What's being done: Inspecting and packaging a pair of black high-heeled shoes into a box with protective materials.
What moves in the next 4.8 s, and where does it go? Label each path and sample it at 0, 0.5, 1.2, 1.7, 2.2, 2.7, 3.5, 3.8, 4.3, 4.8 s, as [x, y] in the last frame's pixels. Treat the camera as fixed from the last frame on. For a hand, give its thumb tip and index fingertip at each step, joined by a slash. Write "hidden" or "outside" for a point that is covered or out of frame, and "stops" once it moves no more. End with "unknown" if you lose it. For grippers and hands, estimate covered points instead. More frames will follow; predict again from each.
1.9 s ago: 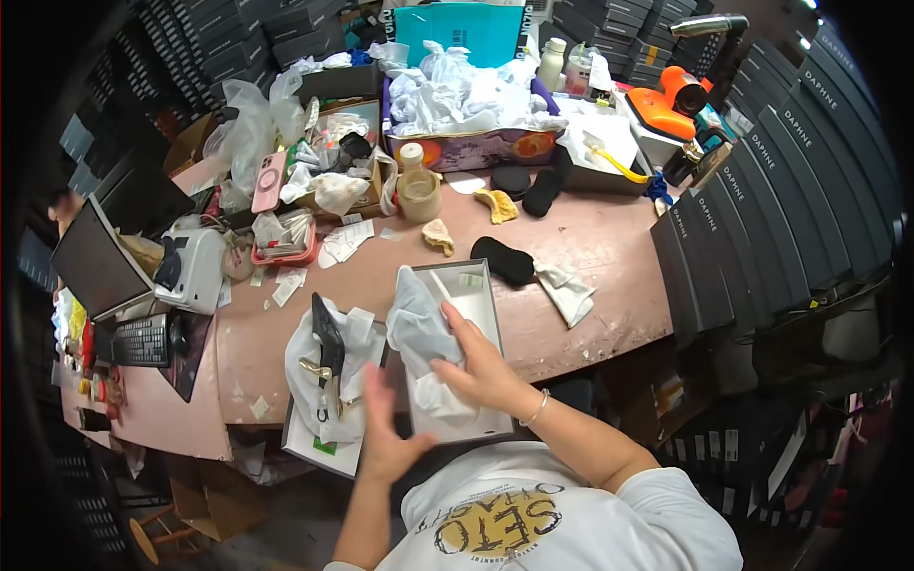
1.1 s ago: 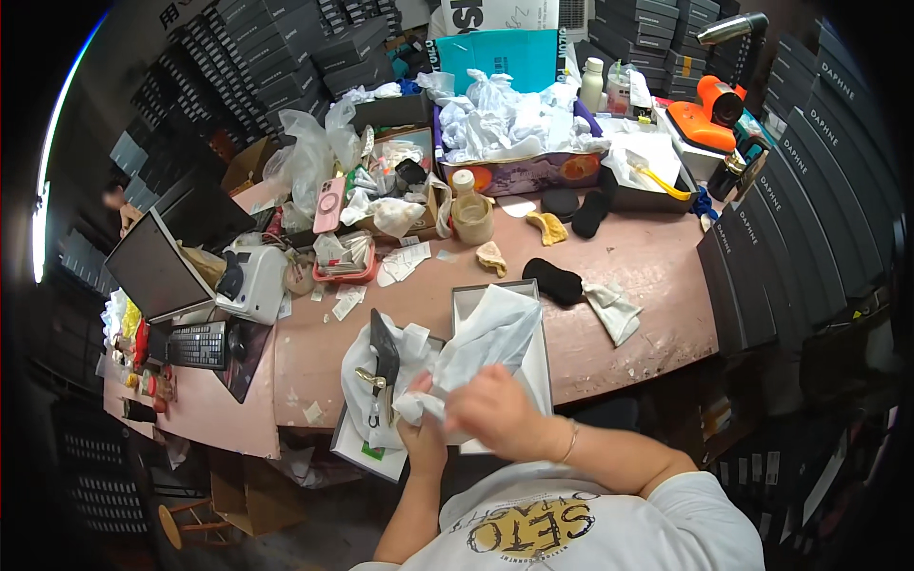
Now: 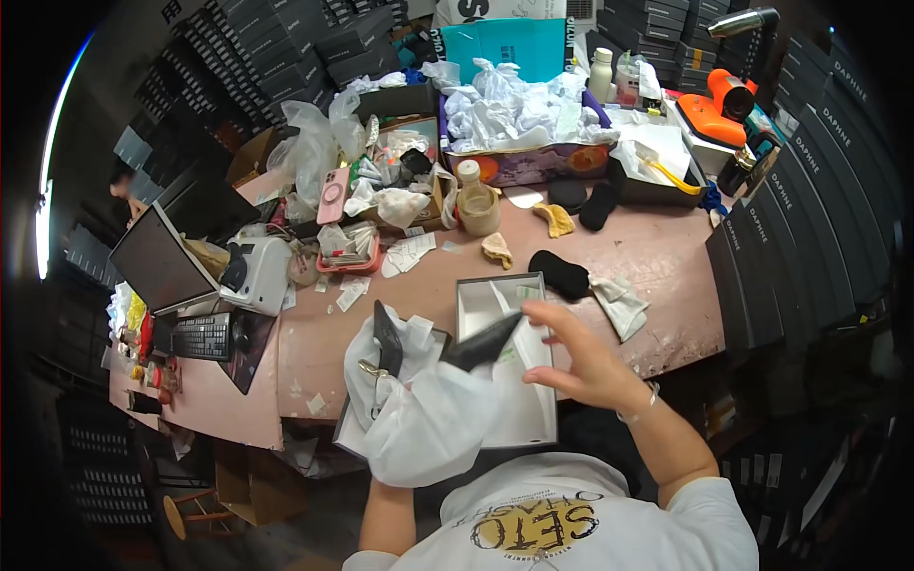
black high-heeled shoe: [471, 357] [555, 326] [516, 369] [456, 386] [449, 372] [443, 367] [411, 389] [433, 400] [448, 405] [439, 396]
white shoe dust bag: [428, 425] [457, 378] [491, 351] stops
white tissue paper ball: hidden hidden [525, 392] [470, 393] [520, 309] [483, 309] stops
left hand: [397, 388]/[426, 373] [335, 390]/[368, 371] [491, 379]/[509, 355] [477, 424]/[474, 378] [428, 390]/[462, 372] [430, 401]/[454, 372] [385, 378]/[396, 358] [413, 379]/[420, 355] [414, 367]/[426, 348] [421, 376]/[426, 356]
right hand: [526, 387]/[518, 337] [578, 347]/[579, 323] [550, 346]/[547, 309] [495, 413]/[475, 381] [515, 340]/[503, 315] [438, 395]/[451, 378] [404, 433]/[422, 412] [447, 483]/[440, 421] [477, 451]/[459, 421] [427, 403]/[453, 396]

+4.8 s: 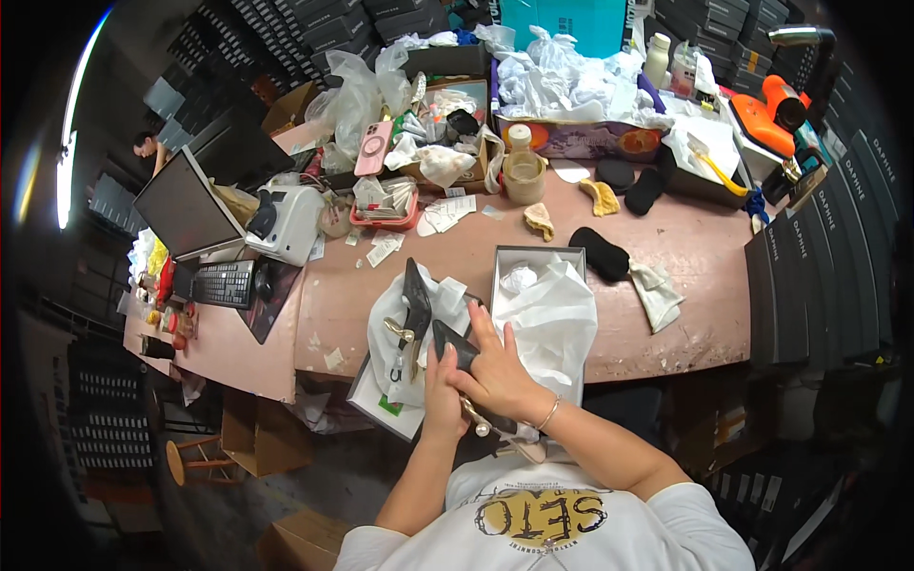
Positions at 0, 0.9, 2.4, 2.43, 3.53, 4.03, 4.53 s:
black high-heeled shoe: [460, 364] [501, 397] [491, 341] [496, 346] [462, 342] [445, 342] [475, 334]
white tissue paper ball: [518, 280] [516, 272] [494, 325] [495, 322] hidden hidden hidden
left hand: [444, 341]/[451, 321] [492, 414]/[498, 385] [495, 377]/[505, 351] [492, 369]/[507, 348] [460, 334]/[512, 313] [435, 341]/[479, 308] [420, 344]/[486, 321]
right hand: [447, 370]/[473, 365] [522, 278]/[514, 264] [493, 339]/[494, 274] [490, 336]/[490, 269] [491, 440]/[497, 421] [483, 408]/[501, 412] [497, 407]/[508, 403]

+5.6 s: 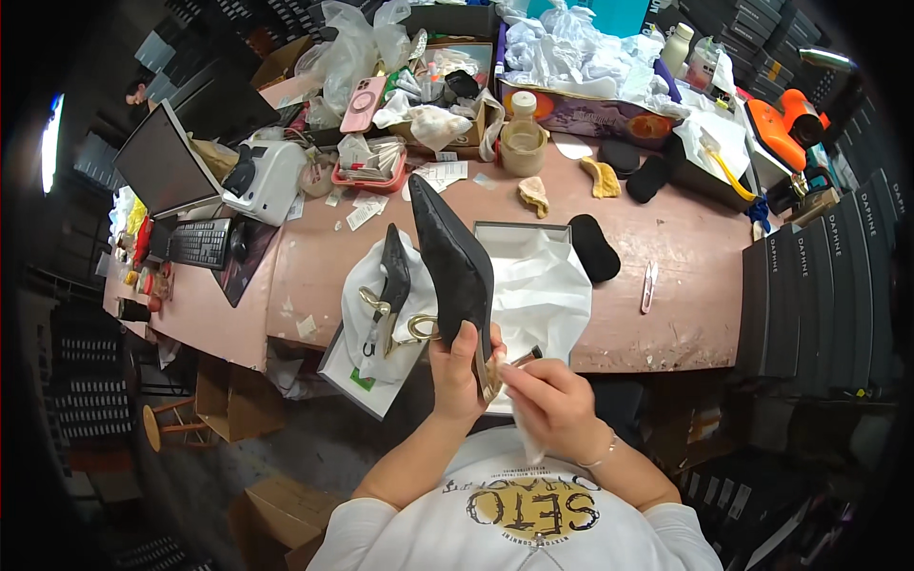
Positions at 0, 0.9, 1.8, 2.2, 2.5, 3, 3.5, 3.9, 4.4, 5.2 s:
black high-heeled shoe: [460, 278] [389, 298] [392, 298] [416, 306] [428, 308] [447, 311] [451, 318] [430, 314] [426, 301] [508, 299]
black high-heeled shoe: [393, 283] [393, 283] [393, 283] [393, 283] [393, 283] [393, 283] [393, 283] [393, 283] [393, 283] [373, 279]
white cleaning cloth: [523, 414] [484, 424] [498, 429] [458, 412] [452, 383] [441, 402] [466, 385] [479, 408] [461, 407] [503, 418]
left hand: [460, 322]/[479, 324] [415, 317]/[437, 324] [392, 313]/[438, 293] [405, 330]/[436, 320] [408, 338]/[445, 332] [417, 340]/[448, 328] [423, 338]/[449, 326] [421, 319]/[456, 305] [412, 335]/[463, 310] [387, 308]/[371, 287]
right hand: [514, 391]/[506, 369] [482, 410]/[466, 391] [493, 408]/[481, 391] [471, 424]/[449, 410] [463, 402]/[446, 387] [453, 404]/[438, 394] [457, 402]/[441, 387] [476, 404]/[460, 384] [478, 418]/[457, 406] [507, 392]/[495, 377]

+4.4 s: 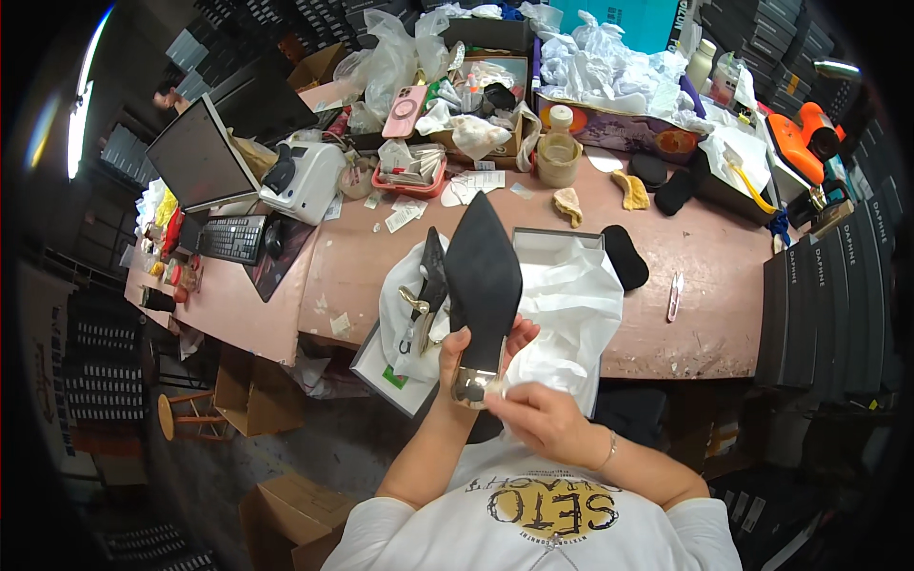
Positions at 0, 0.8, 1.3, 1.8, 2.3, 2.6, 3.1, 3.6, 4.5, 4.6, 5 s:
black high-heeled shoe: [483, 290] [573, 288] stops
black high-heeled shoe: [431, 283] [422, 276] [412, 296] [431, 298] [463, 312] [455, 299] [464, 297] [481, 292] [513, 274] [532, 287] [543, 336]
white shoe dust bag: [408, 307] [408, 307] [408, 307] [408, 307] [408, 307] [408, 307] [408, 307] [408, 307] [408, 307] [408, 307] [441, 297]
white cleaning cloth: [501, 400] [552, 409] [545, 419] [515, 419] [482, 371] [473, 430] [514, 389] [504, 359] [665, 233] stops
left hand: [456, 329]/[505, 308] [426, 308]/[410, 287] [421, 307]/[433, 297] [415, 326]/[462, 314] [448, 356]/[499, 330] [447, 334]/[483, 301] [462, 316]/[475, 301] [477, 318]/[486, 297] [519, 350]/[512, 295] [555, 388]/[555, 327] [461, 261]/[467, 243]
right hand: [513, 413]/[495, 400] [542, 390]/[532, 374] [531, 397]/[521, 384] [511, 416]/[494, 400] [489, 383]/[469, 367] [491, 441]/[471, 430] [510, 395]/[498, 379] [513, 382]/[496, 360] [538, 352]/[562, 264] [532, 363]/[568, 280] [553, 387]/[572, 313]

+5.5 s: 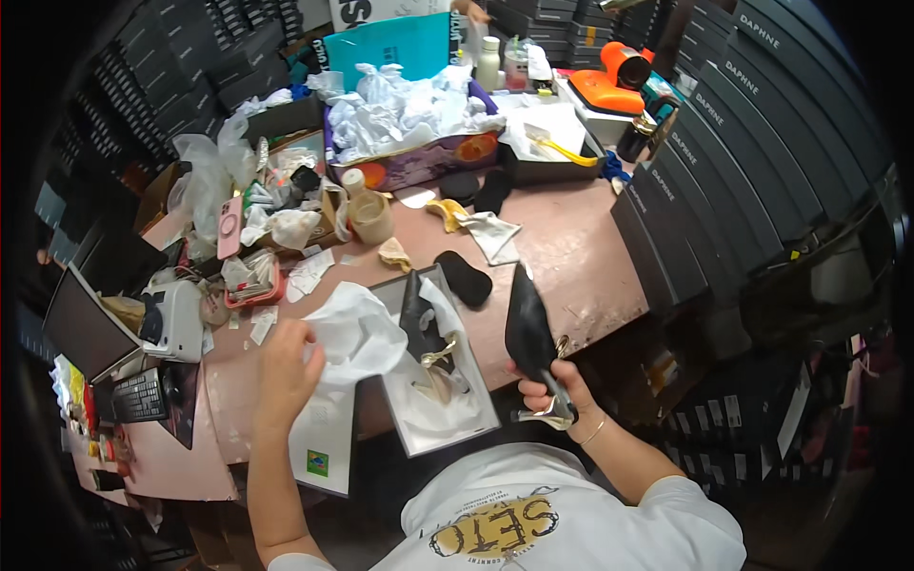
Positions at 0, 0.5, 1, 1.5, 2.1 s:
black high-heeled shoe: [533, 343] [537, 336] [472, 383] [386, 324] [457, 307]
white shoe dust bag: [350, 335] [357, 348] [355, 347] [380, 335] [464, 324]
left hand: [313, 350]/[309, 341] [324, 384]/[324, 340] [346, 385]/[355, 339] [427, 427]/[454, 388] [553, 460]/[593, 424]
right hand: [556, 362]/[517, 346] [566, 344]/[504, 333] [522, 394]/[475, 408] [407, 344]/[389, 345] [446, 327]/[428, 326]

